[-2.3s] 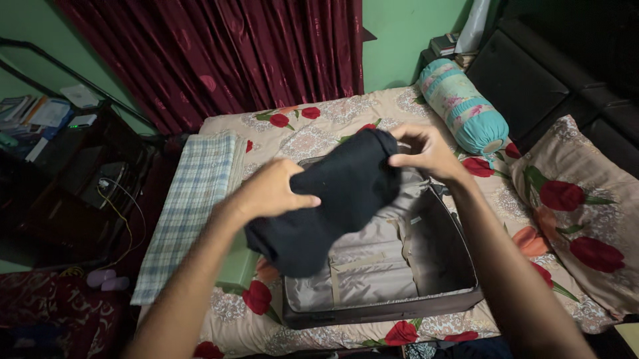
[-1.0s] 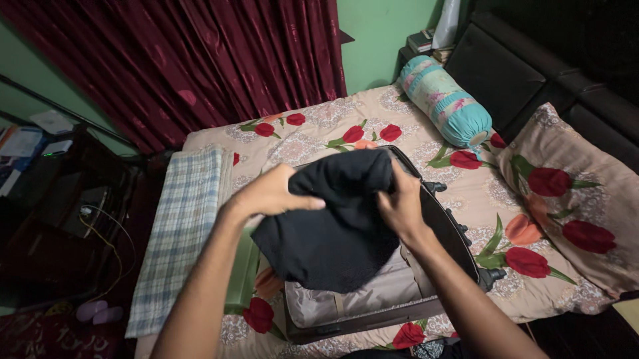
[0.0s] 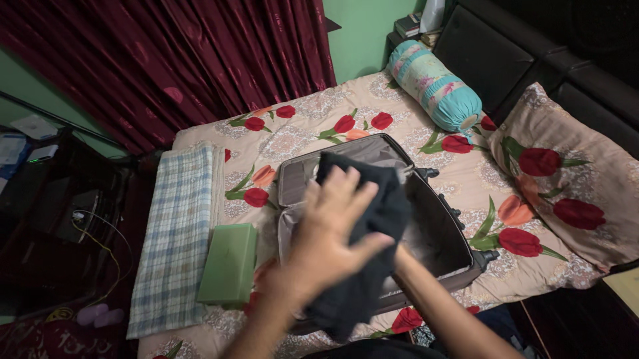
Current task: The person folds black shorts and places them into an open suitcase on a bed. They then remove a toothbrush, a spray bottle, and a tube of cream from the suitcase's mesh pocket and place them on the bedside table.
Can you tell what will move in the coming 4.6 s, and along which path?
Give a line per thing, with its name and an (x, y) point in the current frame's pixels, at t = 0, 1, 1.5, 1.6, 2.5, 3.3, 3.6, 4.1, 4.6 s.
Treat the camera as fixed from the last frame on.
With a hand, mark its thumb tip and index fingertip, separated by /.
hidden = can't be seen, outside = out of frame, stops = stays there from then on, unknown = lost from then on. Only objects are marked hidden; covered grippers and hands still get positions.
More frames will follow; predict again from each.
black shorts: (367, 239) (325, 266) (378, 313) (395, 322) outside (477, 342) stops
left hand: (381, 242)/(366, 189) (307, 274)/(312, 251) (346, 314)/(353, 289) (358, 332)/(366, 300) outside outside outside (397, 342)/(393, 335) (283, 289)/(268, 273)
right hand: (370, 216)/(358, 198) (361, 242)/(346, 237) (385, 319)/(376, 314) (406, 324)/(397, 321) outside outside outside (466, 350)/(463, 350) (373, 283)/(378, 294)

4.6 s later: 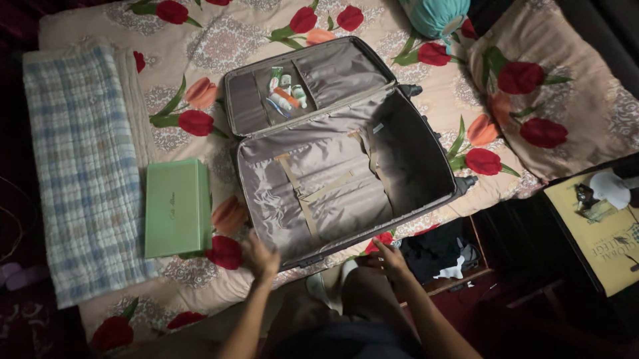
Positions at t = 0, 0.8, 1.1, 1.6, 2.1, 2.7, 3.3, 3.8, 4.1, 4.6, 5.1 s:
gray wheeled suitcase: (332, 152) (340, 142) (340, 140) (333, 128) (335, 116) (342, 122) (342, 121) (348, 122) (349, 121) (342, 123) (341, 117)
left hand: (275, 247)/(255, 233) (297, 250)/(286, 247) (291, 245)/(282, 241) (243, 129)/(232, 123) (225, 126)/(215, 121) (231, 131)/(220, 126) (248, 96)/(225, 83) (253, 96)/(226, 74) (253, 98)/(230, 73) (255, 99)/(229, 71) (254, 100)/(233, 82)
right hand: (374, 238)/(375, 243) (391, 208)/(387, 218) (378, 222)/(382, 221) (321, 107)/(327, 99) (293, 94)/(294, 90) (282, 113)/(283, 110) (280, 107)/(280, 109) (261, 71)/(265, 72) (260, 62)/(263, 61) (255, 52)/(257, 50) (281, 91)/(288, 89)

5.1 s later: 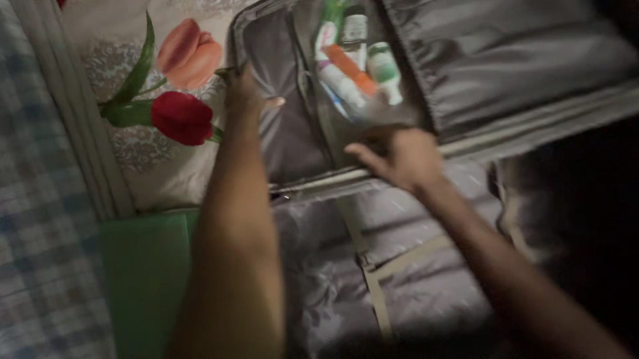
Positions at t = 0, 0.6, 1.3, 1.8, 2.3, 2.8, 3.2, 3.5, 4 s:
gray wheeled suitcase: (449, 184) (416, 202) (436, 218) (421, 214) (422, 182) stops
blue and white toothbrush: (337, 103) (337, 103) (328, 108) (306, 101) (318, 240) hidden hidden hidden hidden
left hand: (281, 105)/(245, 59) (313, 111)/(298, 118) (335, 125)/(336, 113) (314, 118)/(317, 116) (304, 215)/(314, 196) unknown
right hand: (352, 152)/(368, 138) (344, 154)/(354, 155) (338, 154)/(362, 164) (338, 159)/(355, 167) (424, 262)/(427, 244) outside unknown

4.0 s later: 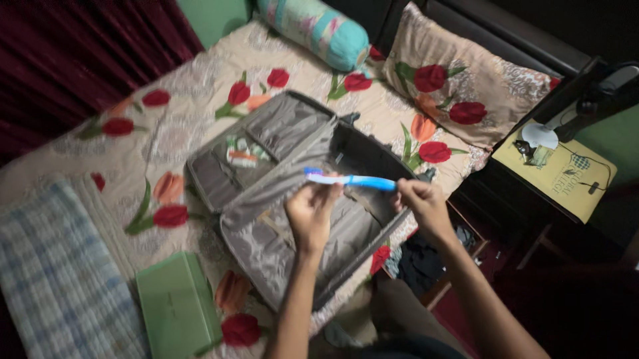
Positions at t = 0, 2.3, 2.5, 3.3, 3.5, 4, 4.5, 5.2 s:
blue and white toothbrush: (351, 181) (551, 20) (551, 20) hidden hidden hidden hidden hidden
white spray bottle with purple band: (242, 162) (242, 162) (242, 162) (242, 162) (242, 162) (242, 162) (242, 162) (248, 150)
right hand: (400, 187)/(392, 196) (556, 47)/(563, 38) (513, 68)/(512, 67) (329, 186)/(327, 186) (291, 190)/(288, 187) (245, 158)/(246, 154) (248, 174)/(247, 169) (250, 175)/(247, 172)

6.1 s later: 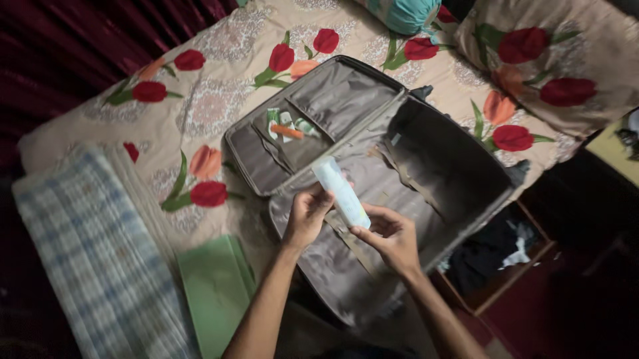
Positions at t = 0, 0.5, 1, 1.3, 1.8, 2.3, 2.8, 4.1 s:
white spray bottle with purple band: (341, 193) (414, 353) outside outside outside outside outside outside
left hand: (332, 193)/(344, 178) (364, 283)/(387, 241) (410, 294)/(434, 265) (473, 276)/(504, 258) (591, 225)/(607, 210) outside (546, 208)/(538, 208) (509, 216)/(504, 215)
right hand: (355, 228)/(359, 204) (416, 301)/(389, 295) (472, 328)/(433, 331) (547, 328)/(497, 326) outside/(594, 260) outside outside outside

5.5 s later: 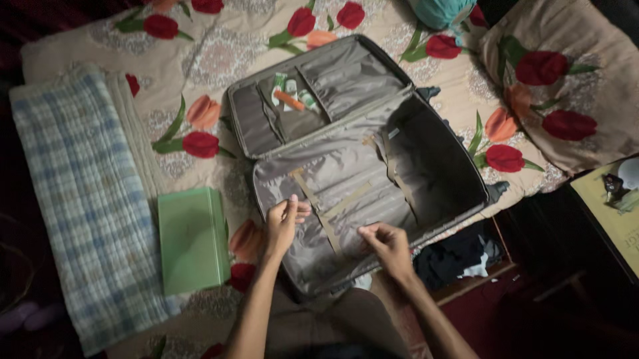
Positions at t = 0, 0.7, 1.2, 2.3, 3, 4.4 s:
orange tube: (290, 100) (290, 100) (290, 100) (273, 101) (377, 167) (443, 330)
left hand: (293, 198)/(306, 205) (284, 126)/(285, 124) (298, 118)/(302, 118) (274, 116)/(279, 108) (373, 165)/(368, 147) (404, 296)/(452, 267)
right hand: (363, 230)/(362, 232) (318, 196)/(315, 197) (320, 219)/(318, 218) (333, 231)/(332, 230) (400, 209)/(420, 186) outside/(470, 345)

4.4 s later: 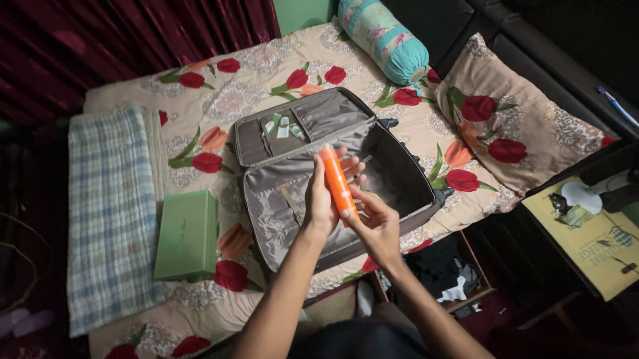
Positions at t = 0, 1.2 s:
orange tube: (338, 185) (298, 193)
left hand: (313, 158)/(343, 150) (284, 160)/(325, 171)
right hand: (345, 212)/(350, 187) (313, 209)/(305, 202)

